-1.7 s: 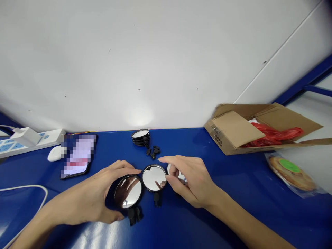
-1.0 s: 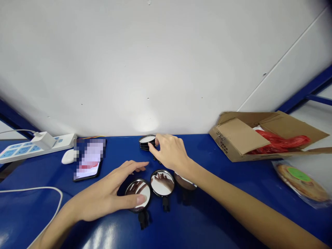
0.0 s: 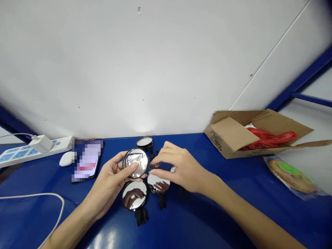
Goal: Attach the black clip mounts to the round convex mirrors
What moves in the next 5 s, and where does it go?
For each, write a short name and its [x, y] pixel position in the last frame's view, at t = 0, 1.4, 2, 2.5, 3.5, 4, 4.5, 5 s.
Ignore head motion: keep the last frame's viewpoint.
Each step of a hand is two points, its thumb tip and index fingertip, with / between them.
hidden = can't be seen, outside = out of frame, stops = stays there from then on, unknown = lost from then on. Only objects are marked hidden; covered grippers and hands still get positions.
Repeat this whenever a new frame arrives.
round convex mirror: [135, 163] [135, 165] [140, 168] [138, 167] [137, 166] [139, 170] [138, 169] [136, 167]
black clip mount: hidden [160, 158] [160, 164] [160, 161] [159, 161] [158, 165] [156, 166] [154, 171]
left hand: [140, 161]/[139, 156] [139, 164]/[136, 160] [145, 167]/[138, 165] [142, 167]/[137, 165] [142, 169]/[136, 166] [143, 170]/[135, 173] [143, 167]/[139, 166] [142, 164]/[140, 165]
right hand: [150, 170]/[153, 168] [159, 160]/[161, 156] [158, 167]/[155, 165] [158, 164]/[156, 163] [157, 164]/[155, 163] [156, 167]/[154, 166] [154, 169]/[152, 171] [152, 177]/[149, 170]

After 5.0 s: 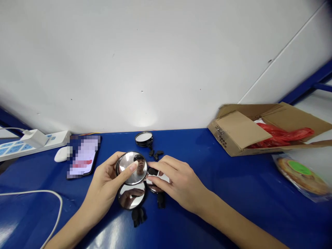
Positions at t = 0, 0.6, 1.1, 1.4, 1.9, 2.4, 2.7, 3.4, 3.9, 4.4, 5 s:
round convex mirror: [132, 168] [132, 169] [141, 162] [140, 162] [139, 173] [144, 177] [146, 170] [182, 177] [183, 174] [180, 176] [180, 176]
black clip mount: [153, 171] [154, 174] [158, 169] [156, 176] [137, 200] [156, 198] [167, 197] [191, 194] stops
left hand: [139, 163]/[137, 164] [139, 164]/[138, 166] [139, 161]/[138, 155] [137, 159]/[139, 152] [137, 162]/[138, 155] [140, 166]/[140, 159] [138, 164]/[141, 156] [137, 162]/[141, 160] [135, 160]/[138, 159] stops
right hand: [150, 177]/[147, 169] [152, 176]/[150, 172] [157, 168]/[156, 167] [156, 169]/[154, 155] [150, 189]/[144, 186] [142, 207]/[137, 203] [152, 203]/[145, 193] [202, 193]/[191, 189] [193, 193]/[187, 187] [190, 169]/[181, 166] [147, 144]/[147, 140]

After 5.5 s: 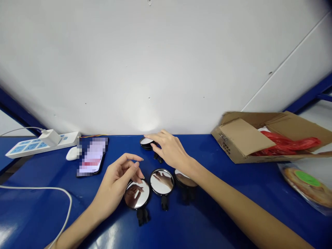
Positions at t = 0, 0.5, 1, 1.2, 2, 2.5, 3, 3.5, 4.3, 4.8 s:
round convex mirror: [147, 141] [145, 151] [141, 153] [138, 157] [137, 169] [137, 170] [138, 173] [139, 178] [140, 178] [139, 170]
black clip mount: [164, 156] [164, 156] [164, 156] [164, 156] [171, 150] [162, 166] [162, 169] [162, 172] [162, 179] [158, 178]
left hand: [140, 161]/[142, 160] [142, 158]/[148, 164] [145, 162]/[143, 162] [147, 164]/[142, 160] [154, 173]/[146, 169] [152, 173]/[147, 168] [153, 175]/[148, 171] [153, 181]/[151, 176] [154, 179]/[145, 180] [148, 168]/[140, 154]
right hand: [153, 143]/[145, 136] [152, 162]/[141, 156] [163, 155]/[156, 147] [169, 153]/[161, 152] [170, 153]/[171, 152] [160, 173]/[161, 166] [158, 177]/[162, 171] [158, 181]/[163, 176] [159, 183]/[157, 179] [157, 183]/[158, 179]

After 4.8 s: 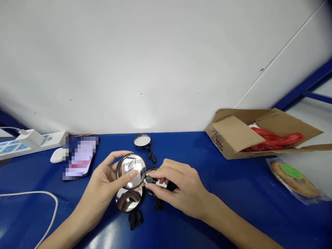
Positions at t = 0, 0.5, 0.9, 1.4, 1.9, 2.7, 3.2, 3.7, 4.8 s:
round convex mirror: [131, 171] [134, 181] [137, 196] [154, 177] [157, 179] stops
round convex mirror: [142, 140] [142, 140] [142, 140] [142, 140] [142, 140] [142, 140] [142, 140] [142, 140] [135, 142]
black clip mount: [150, 180] [152, 200] [154, 222] [161, 201] [162, 201] [164, 198] stops
left hand: [140, 169]/[132, 154] [146, 175]/[139, 152] [149, 190]/[140, 155] [140, 168]/[139, 156] [136, 163]/[136, 158] [137, 164]/[136, 161] [137, 165]/[137, 161] [136, 164]/[135, 160] [126, 157]/[120, 146]
right hand: [149, 185]/[150, 180] [145, 222]/[141, 169] [158, 246]/[131, 184] [164, 219]/[146, 167] [161, 219]/[150, 171] [163, 215]/[150, 176] [164, 219]/[149, 175] [160, 153]/[156, 153] [146, 145]/[143, 144]

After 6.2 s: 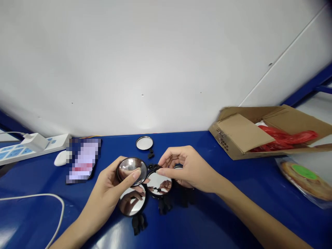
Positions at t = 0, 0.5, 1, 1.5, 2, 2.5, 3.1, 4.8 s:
round convex mirror: [132, 171] [130, 172] [137, 182] [133, 175] [130, 174] [129, 174] [131, 179] [130, 196]
black clip mount: [157, 168] [156, 166] [152, 174] [156, 166] [159, 162] [156, 164] [156, 170] [139, 209]
left hand: [145, 169]/[140, 169] [144, 171]/[141, 166] [149, 183]/[146, 184] [144, 176]/[141, 177] [140, 171]/[137, 173] [140, 173]/[137, 173] [144, 178]/[137, 181] [133, 163]/[132, 175]
right hand: [155, 175]/[161, 168] [157, 171]/[161, 166] [153, 173]/[154, 173] [156, 170]/[154, 166] [158, 163]/[157, 160] [155, 167]/[154, 163] [156, 175]/[154, 170] [146, 211]/[141, 211]

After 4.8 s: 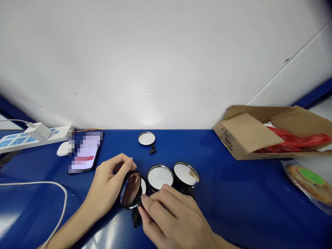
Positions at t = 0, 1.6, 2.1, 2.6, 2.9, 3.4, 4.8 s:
round convex mirror: [147, 138] [147, 138] [147, 138] [147, 139] [146, 139] [134, 134] [119, 148]
black clip mount: [140, 202] [140, 215] stops
left hand: [135, 157]/[133, 169] [137, 162]/[132, 176] [136, 162]/[134, 172] unknown
right hand: [147, 205]/[142, 204] [173, 212]/[154, 214] unknown

